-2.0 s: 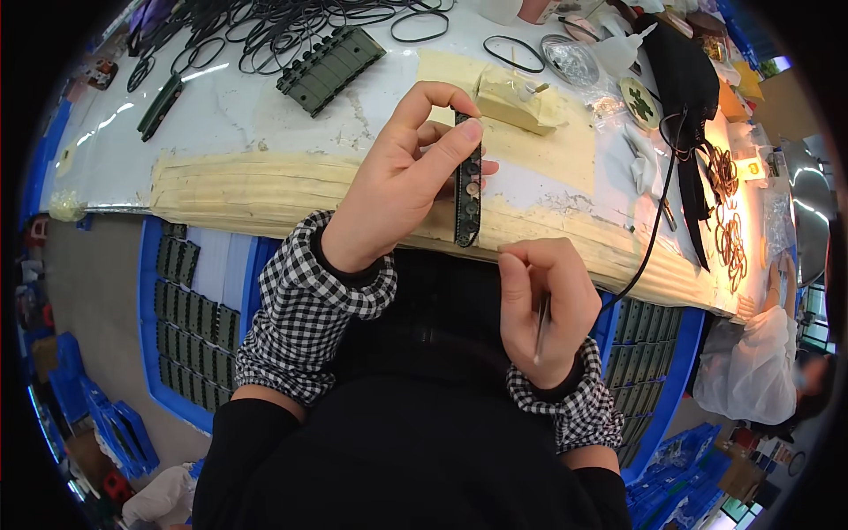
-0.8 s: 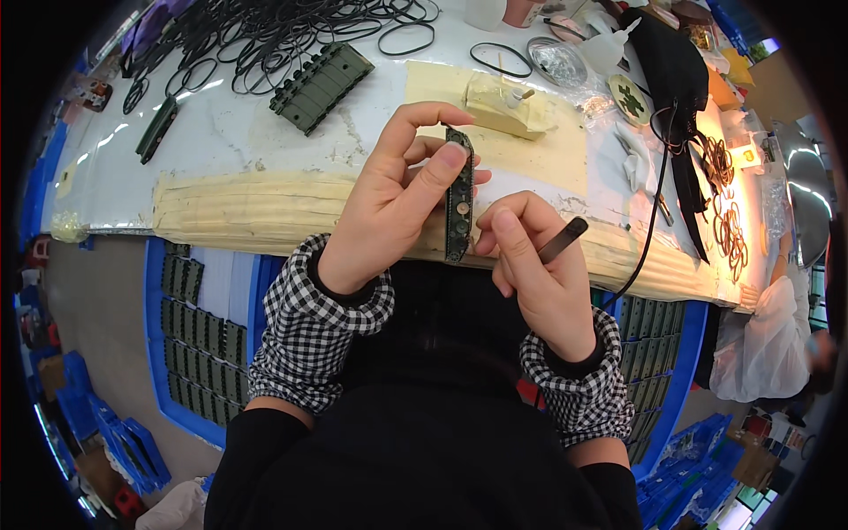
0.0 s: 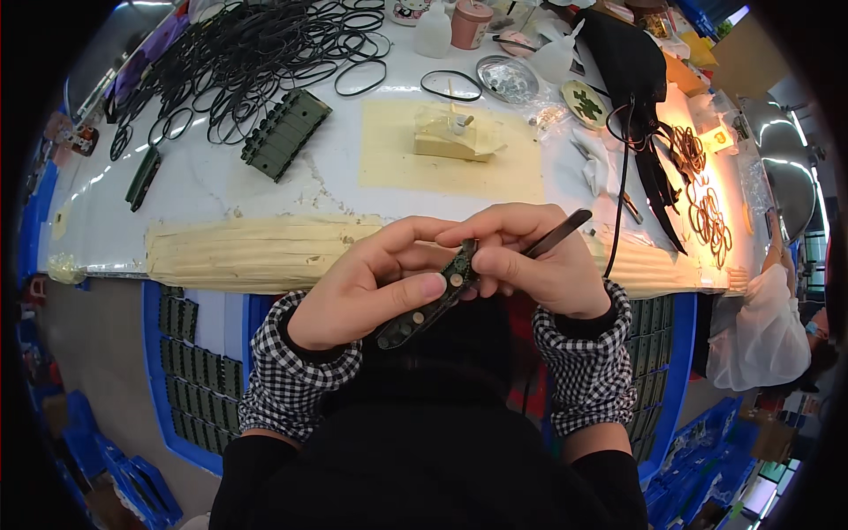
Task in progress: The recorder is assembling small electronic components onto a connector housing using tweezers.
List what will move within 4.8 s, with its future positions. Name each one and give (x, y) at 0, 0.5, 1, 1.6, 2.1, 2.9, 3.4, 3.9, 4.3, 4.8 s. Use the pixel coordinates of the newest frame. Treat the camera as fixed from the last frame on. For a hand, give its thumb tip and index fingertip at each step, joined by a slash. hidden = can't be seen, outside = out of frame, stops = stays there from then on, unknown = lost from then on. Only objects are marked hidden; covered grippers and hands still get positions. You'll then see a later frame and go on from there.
green model tank chassis: (429, 297) (430, 311) (433, 289) (424, 261) (425, 274) (426, 270) (408, 260) (402, 246) (409, 242) (418, 243)
metal tweezers: (543, 242) (541, 258) (548, 251) (534, 255) (536, 247) (530, 264) (509, 276) (559, 291) (515, 286) (516, 281)
left hand: (440, 279)/(461, 232) (440, 301)/(442, 277) (437, 281)/(434, 260) (431, 262)/(417, 239) (430, 267)/(426, 248) (429, 276)/(434, 265) (423, 269)/(417, 244) (412, 259)/(401, 236) (413, 255)/(403, 231) (431, 255)/(409, 235)
right hand: (472, 262)/(453, 247) (473, 289)/(462, 275) (472, 255)/(464, 237) (455, 244)/(458, 243) (464, 239)/(458, 237) (464, 260)/(463, 246) (446, 260)/(448, 239) (625, 298)/(514, 261) (463, 287)/(469, 247) (459, 275)/(457, 244)

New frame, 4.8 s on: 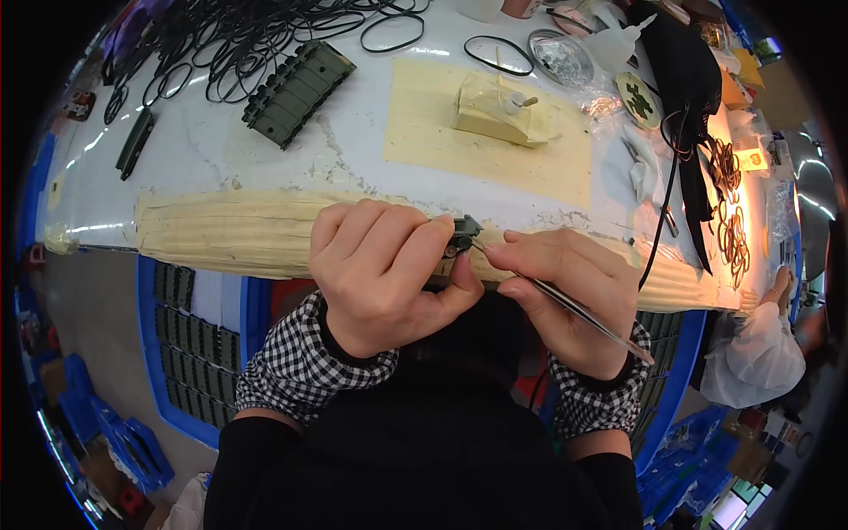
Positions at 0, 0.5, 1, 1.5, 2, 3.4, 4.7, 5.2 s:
green model tank chassis: (450, 237) (449, 237) (449, 235) (438, 211) (446, 149) (453, 159) (454, 202) (464, 209)
metal tweezers: (563, 301) (585, 295) (557, 299) (655, 276) (566, 153) (594, 161) (640, 183) (598, 184)
thin glue applicator needle: (526, 102) (526, 102) (526, 102) (526, 102) (525, 100) (513, 130) (527, 131) (507, 146)
left hand: (463, 252)/(442, 227) (450, 252)/(442, 228) (451, 250)/(440, 226) (437, 227)/(435, 200) (448, 167)/(439, 138) (443, 181)/(441, 144) (414, 157)/(436, 172) (420, 157)/(440, 177)
right hand: (498, 284)/(501, 250) (515, 276)/(519, 254) (499, 275)/(502, 252) (586, 241)/(593, 225) (534, 116)/(549, 102) (549, 111)/(534, 114) (567, 127)/(580, 117) (522, 142)/(536, 131)

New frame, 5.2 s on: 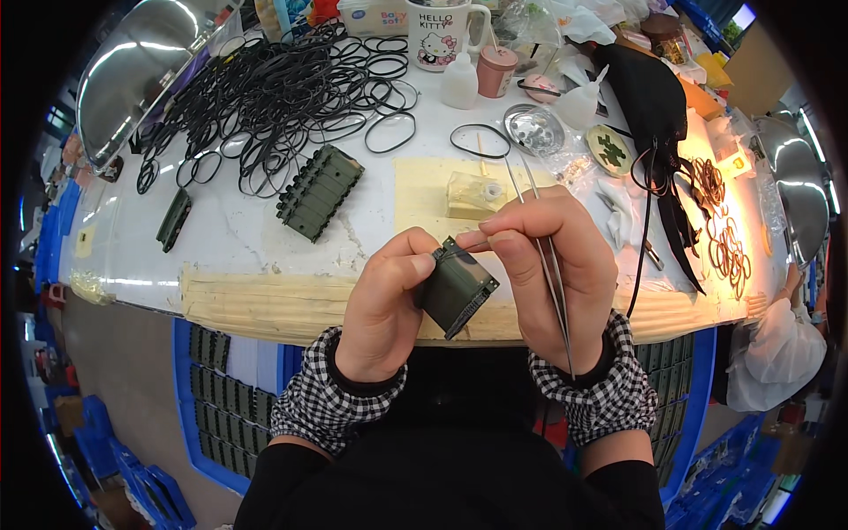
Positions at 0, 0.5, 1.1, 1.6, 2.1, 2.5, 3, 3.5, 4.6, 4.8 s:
green model tank chassis: (456, 288) (455, 288) (438, 273) (450, 288) (455, 291) (451, 289) (450, 290) (443, 287) (452, 288) (451, 289)
metal tweezers: (547, 258) (551, 255) (542, 217) (557, 311) (545, 309) (539, 324) (519, 355) (501, 371) (554, 316) (542, 315)
thin glue applicator needle: (474, 244) (478, 241) (507, 185) stops
left hand: (419, 253)/(437, 264) (421, 252)/(440, 264) (421, 269)/(421, 258) (432, 275)/(436, 268) (438, 276)/(443, 270) (438, 275)/(444, 270) (431, 279)/(442, 271) (436, 288)/(435, 276) (448, 301)/(441, 287) (448, 301)/(440, 286)
right hand: (487, 237)/(495, 228) (499, 228)/(503, 223) (517, 188)/(527, 176) (490, 314)/(493, 275) (484, 312)/(479, 278) (472, 315)/(472, 280) (464, 326)/(469, 296) (454, 333)/(459, 307) (504, 312)/(508, 287) (492, 318)/(492, 291)

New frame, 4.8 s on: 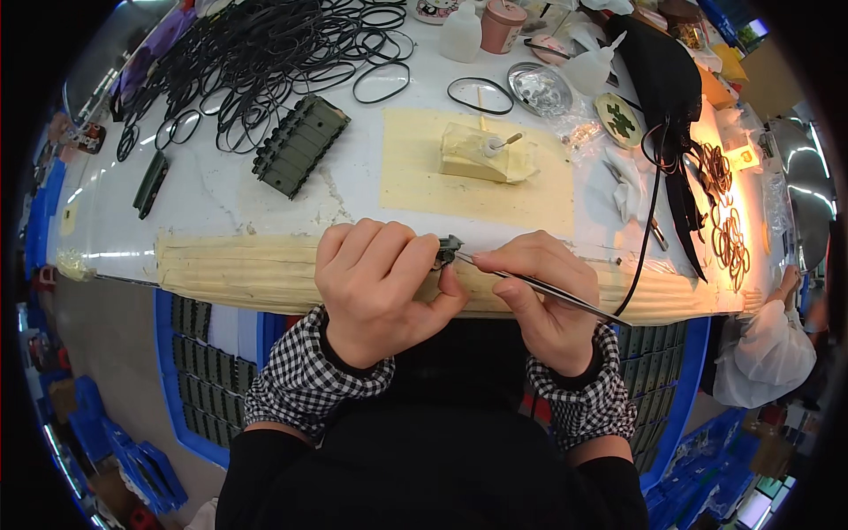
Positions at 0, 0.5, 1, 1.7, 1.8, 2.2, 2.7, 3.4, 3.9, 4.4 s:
green model tank chassis: (441, 253) (447, 254) (445, 252) (444, 253) (444, 253) (444, 253) (445, 255) (433, 238) (440, 242) (440, 243)
metal tweezers: (543, 288) (538, 284) (544, 295) (545, 278) (545, 278) (550, 257) (549, 274) (559, 181) (566, 240) (558, 241)
thin glue applicator needle: (510, 139) (510, 139) (510, 139) (510, 139) (510, 139) (510, 139) (510, 139) (512, 139) (487, 223) (482, 226)
left hand: (438, 266)/(429, 249) (438, 268)/(431, 255) (452, 276)/(429, 252) (433, 270)/(429, 251) (433, 271)/(429, 251) (435, 267)/(427, 256) (438, 269)/(428, 256) (429, 256)/(420, 233) (427, 260)/(426, 232) (428, 263)/(428, 235)
right hand: (487, 288)/(488, 257) (478, 287)/(479, 258) (479, 295)/(481, 267) (481, 283)/(491, 259) (482, 281)/(491, 258) (483, 270)/(491, 252) (478, 276)/(491, 262) (525, 144)/(532, 128) (506, 209)/(512, 203) (508, 209)/(508, 209)

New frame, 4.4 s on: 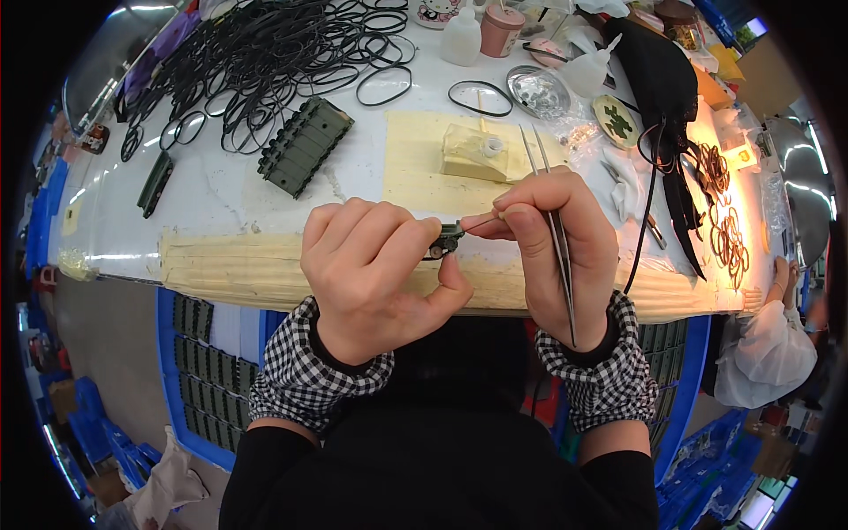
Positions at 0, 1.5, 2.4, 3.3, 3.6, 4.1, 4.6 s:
green model tank chassis: (441, 240) (462, 241) (412, 259) (181, 225) (156, 199) (165, 180) (157, 199)
metal tweezers: (556, 236) (562, 237) (518, 268) (569, 265) (546, 269) (674, 429) (736, 440)
thin glue applicator needle: (482, 223) (511, 139) stops
left hand: (430, 260)/(430, 232) (420, 230)/(440, 196) (415, 259)/(409, 220) (202, 240)/(189, 234) (166, 225)/(160, 209) (177, 190)/(164, 183) (167, 202)/(146, 197)
right hand: (508, 205)/(508, 205) (494, 228)/(516, 213) (455, 273)/(491, 271) (506, 268)/(535, 259) (486, 276)/(514, 268) outside/(623, 463) outside/(645, 515)

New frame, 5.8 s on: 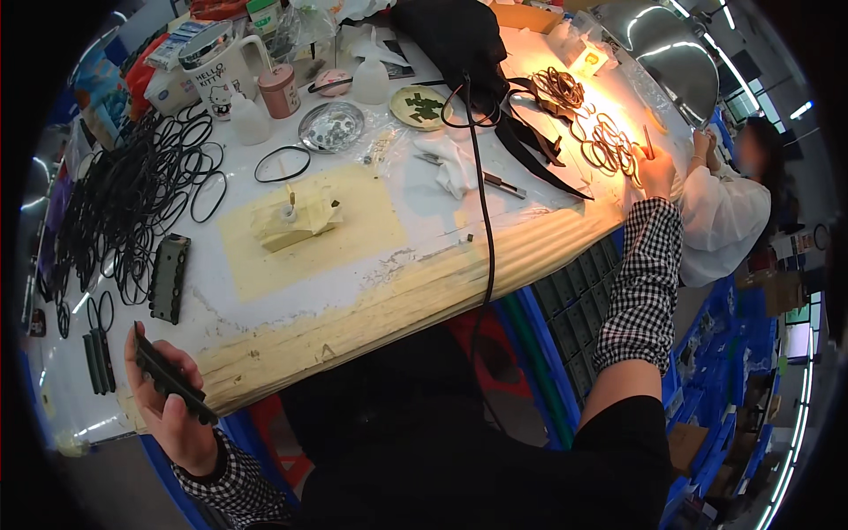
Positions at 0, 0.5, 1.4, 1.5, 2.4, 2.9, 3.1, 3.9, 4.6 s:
metal tweezers: (649, 143) hidden hidden hidden (449, 270) (447, 259) (448, 260) (423, 349) (457, 310)
green model tank chassis: (174, 380) (205, 371) (218, 371) (222, 371) (302, 379) (302, 380) (305, 379) (322, 393) (349, 397)
black rubber track loop: hidden (609, 142) (619, 155) (626, 155) (371, 325) (371, 320) (372, 324) (372, 324) (378, 315)
left hand: (174, 398)/(143, 318) (203, 389)/(177, 314) (213, 376)/(201, 329) (217, 378)/(207, 332) (282, 384)/(330, 312) (288, 386)/(325, 304) (291, 384)/(327, 305) (327, 419)/(351, 346) (370, 422)/(368, 359)
right hand: (634, 146)/(639, 149) (610, 148)/(613, 148) (625, 146)/(630, 144) (630, 145)/(634, 143) (381, 292)/(368, 288) (380, 285)/(361, 285) (381, 284)/(361, 282) (391, 288)/(378, 279) (391, 281)/(386, 267)

